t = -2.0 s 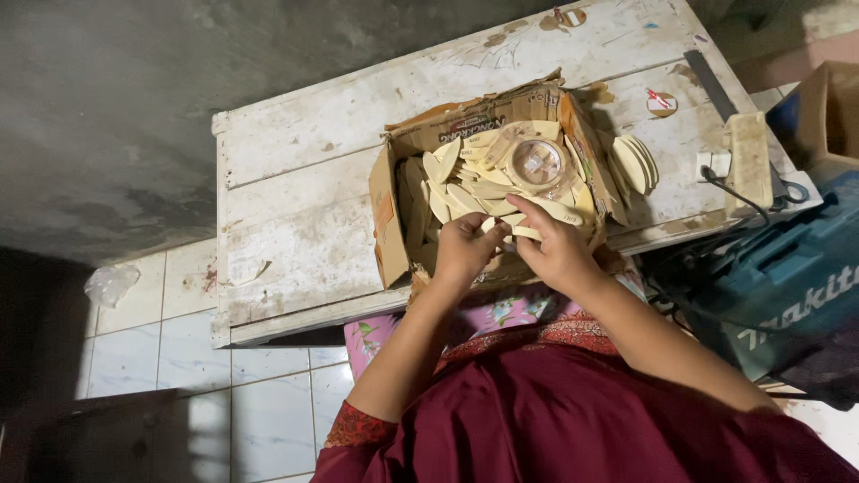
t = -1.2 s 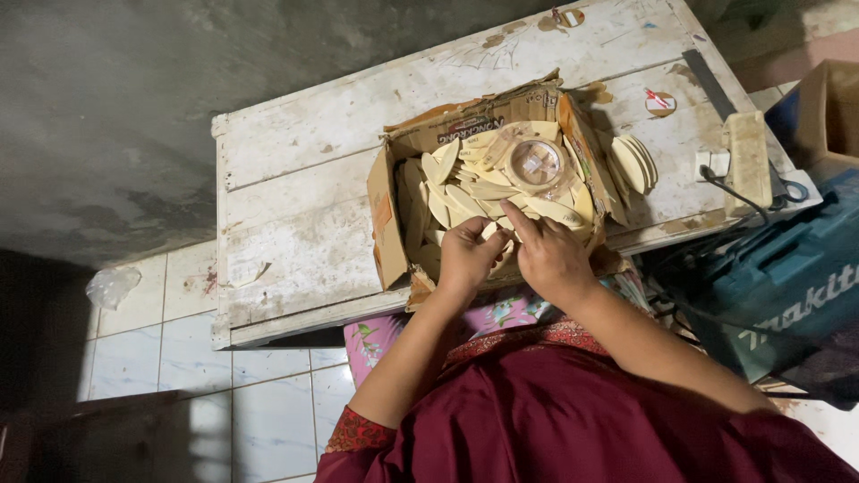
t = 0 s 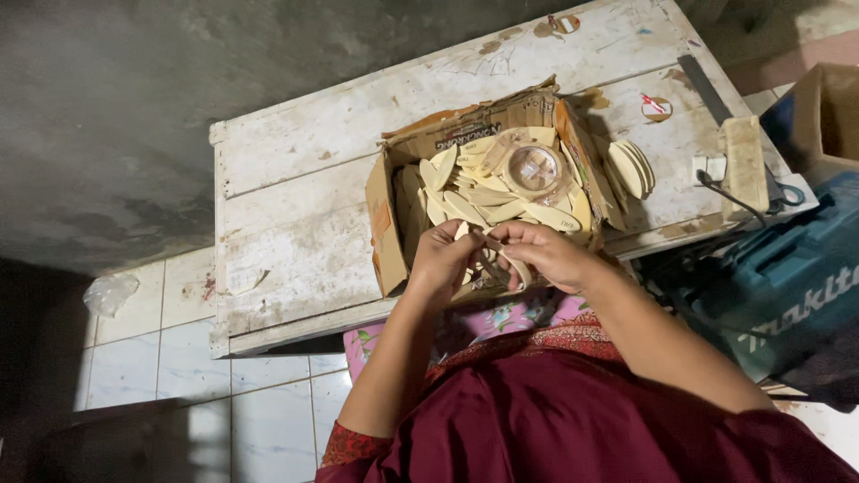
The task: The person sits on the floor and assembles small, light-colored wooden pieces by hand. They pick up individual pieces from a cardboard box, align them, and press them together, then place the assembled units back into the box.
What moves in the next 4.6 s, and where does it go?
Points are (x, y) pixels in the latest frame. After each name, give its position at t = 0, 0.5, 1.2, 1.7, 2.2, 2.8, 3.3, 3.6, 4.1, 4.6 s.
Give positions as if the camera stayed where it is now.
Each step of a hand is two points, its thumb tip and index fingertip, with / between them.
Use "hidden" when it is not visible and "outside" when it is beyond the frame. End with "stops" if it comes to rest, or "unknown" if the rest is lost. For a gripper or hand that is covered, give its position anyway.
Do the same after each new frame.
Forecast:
pale leaf-shaped wooden piece: (464, 243) (471, 242) (475, 244) (468, 241) (459, 237) (486, 236) (486, 240) (496, 239) (506, 226) (506, 227)
thin roll of cream tape: (509, 266) hidden hidden hidden (519, 236) (515, 234) (514, 244) (525, 240) (534, 229) (533, 230)
left hand: (484, 236)/(481, 237) (481, 240)/(481, 236) (485, 246)/(482, 244) (492, 250)/(487, 245) (474, 230)/(473, 216) (454, 221)/(465, 217) (476, 230)/(458, 212) (447, 225)/(458, 220) (503, 280)/(500, 280) (498, 274)/(498, 273)
right hand: (505, 251)/(487, 241) (501, 251)/(498, 248) (505, 248)/(502, 243) (511, 248)/(508, 245) (513, 252)/(506, 230) (504, 253)/(507, 219) (498, 257)/(496, 230) (506, 252)/(507, 225) (520, 240)/(526, 213) (520, 240)/(525, 214)

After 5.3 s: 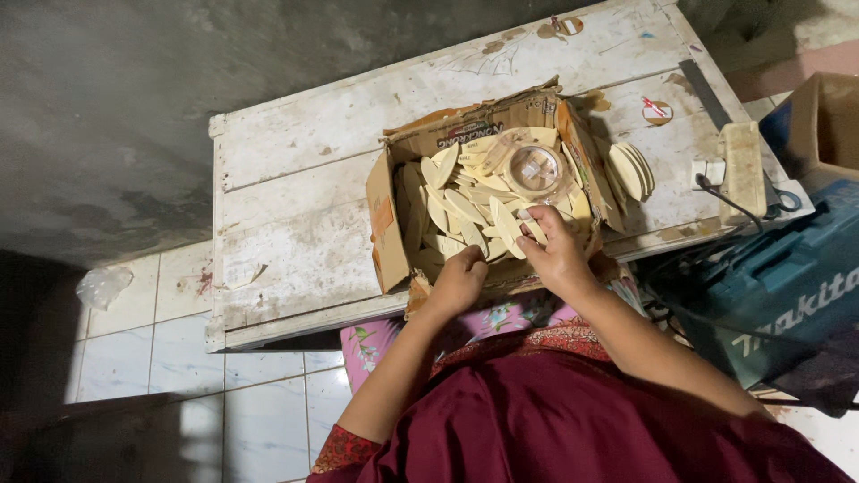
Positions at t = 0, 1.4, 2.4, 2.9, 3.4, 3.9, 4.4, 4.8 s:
pale leaf-shaped wooden piece: (506, 227) (498, 238) (495, 255) (490, 259) stops
thin roll of cream tape: (533, 229) (524, 238) (523, 243) (519, 247) hidden hidden hidden hidden
left hand: (481, 266)/(487, 268) (510, 255)/(503, 257) (481, 244)/(478, 245) (484, 253)/(482, 231) (496, 244)/(491, 244) (495, 246)/(493, 250) (483, 244)/(483, 248) (488, 245)/(488, 244)
right hand: (526, 241)/(533, 214) (514, 249)/(513, 224) (514, 249)/(506, 238) (510, 245)/(501, 241) (503, 250)/(493, 241) (500, 254)/(491, 230) (498, 254)/(492, 241) (508, 245)/(502, 239)

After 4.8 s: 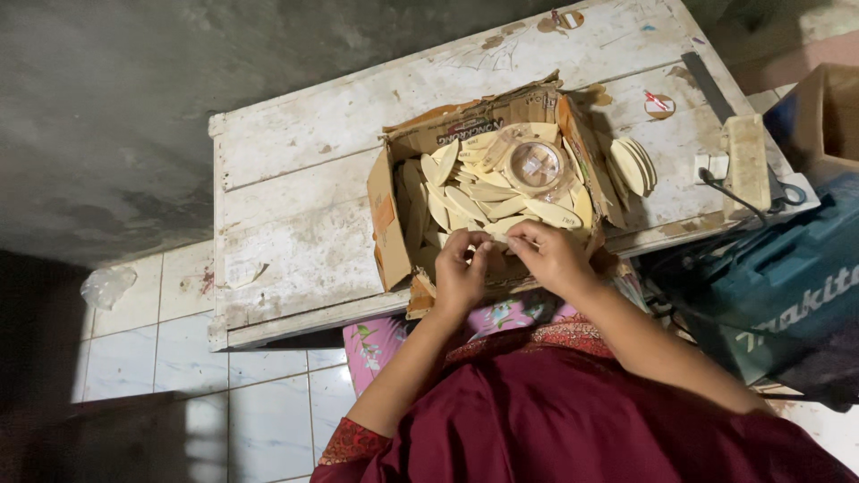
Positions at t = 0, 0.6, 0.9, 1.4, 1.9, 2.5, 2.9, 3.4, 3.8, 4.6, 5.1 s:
left hand: (489, 242)/(489, 242) (488, 246)/(485, 240) (490, 249)/(492, 241) (490, 250)/(494, 236) (492, 249)/(496, 237) (494, 251)/(498, 237) (493, 249)/(498, 235) (482, 237)/(492, 236) (459, 223)/(467, 228) stops
right hand: (510, 242)/(504, 236) (509, 243)/(510, 238) (499, 245)/(503, 243) (498, 247)/(503, 244) (497, 246)/(506, 243) (498, 244)/(506, 243) (498, 244)/(508, 243) (501, 247)/(503, 242) (512, 257)/(503, 229) (521, 258)/(490, 237) (520, 260)/(489, 242)

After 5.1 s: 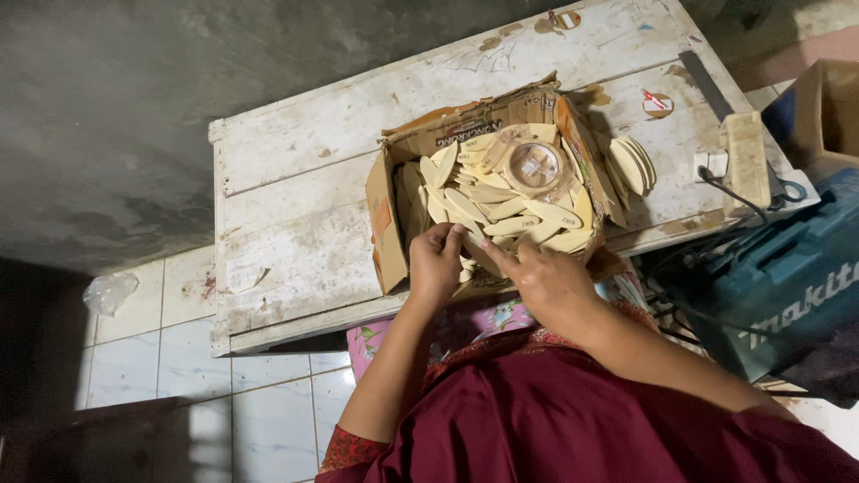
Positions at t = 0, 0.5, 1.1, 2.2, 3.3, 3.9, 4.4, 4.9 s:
left hand: (456, 226)/(467, 234) (456, 229)/(468, 236) (455, 229)/(467, 236) (462, 228)/(478, 235) (490, 238)/(487, 232) (460, 229)/(455, 225) stops
right hand: (520, 261)/(489, 243) (520, 264)/(486, 241) (521, 264)/(487, 241) (514, 275)/(487, 249) (522, 276)/(496, 250) (515, 278)/(492, 251) (523, 280)/(492, 251) (524, 280)/(491, 254)

